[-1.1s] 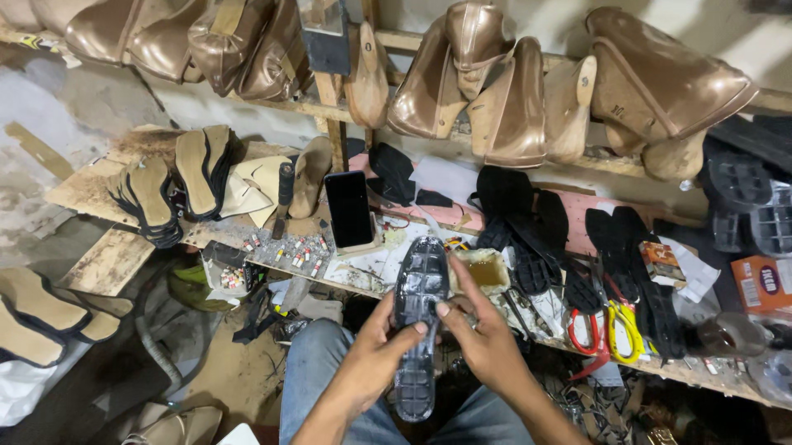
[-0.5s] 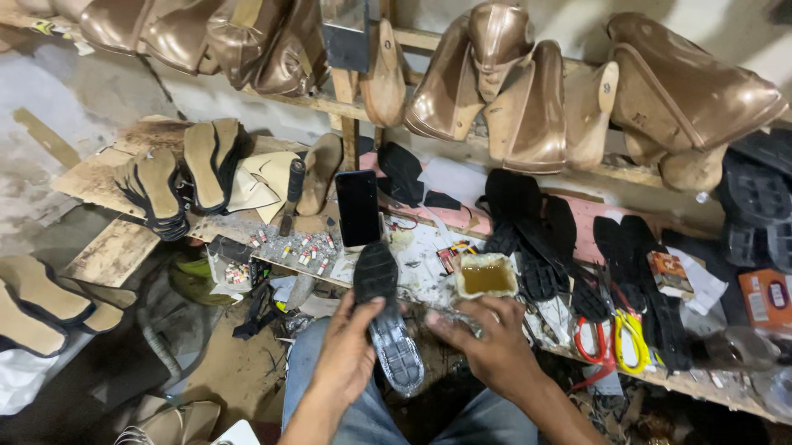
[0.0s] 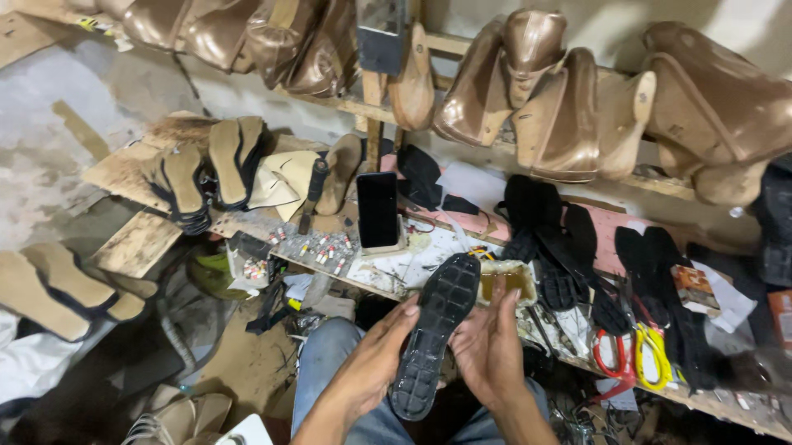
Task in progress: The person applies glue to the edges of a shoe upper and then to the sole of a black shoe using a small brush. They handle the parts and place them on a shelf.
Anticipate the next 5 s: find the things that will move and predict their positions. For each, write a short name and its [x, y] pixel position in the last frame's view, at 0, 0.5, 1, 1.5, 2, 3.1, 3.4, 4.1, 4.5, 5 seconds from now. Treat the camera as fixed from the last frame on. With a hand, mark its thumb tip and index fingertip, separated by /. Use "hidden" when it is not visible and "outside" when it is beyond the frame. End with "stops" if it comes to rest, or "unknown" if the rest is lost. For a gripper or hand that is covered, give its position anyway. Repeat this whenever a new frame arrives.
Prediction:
black rubber shoe sole: [434, 334] [398, 290] [214, 305] hidden hidden hidden hidden hidden hidden hidden
black rubber shoe sole: hidden hidden hidden hidden hidden outside outside outside [677, 360] [708, 396]
left hand: [410, 309]/[424, 302] [374, 338]/[311, 287] [252, 229]/[199, 168] unknown
right hand: [519, 293]/[493, 267] [496, 255]/[457, 235] [422, 263]/[451, 226] [420, 263]/[440, 231] [417, 257]/[434, 225] [583, 326]/[632, 289] outside outside outside outside

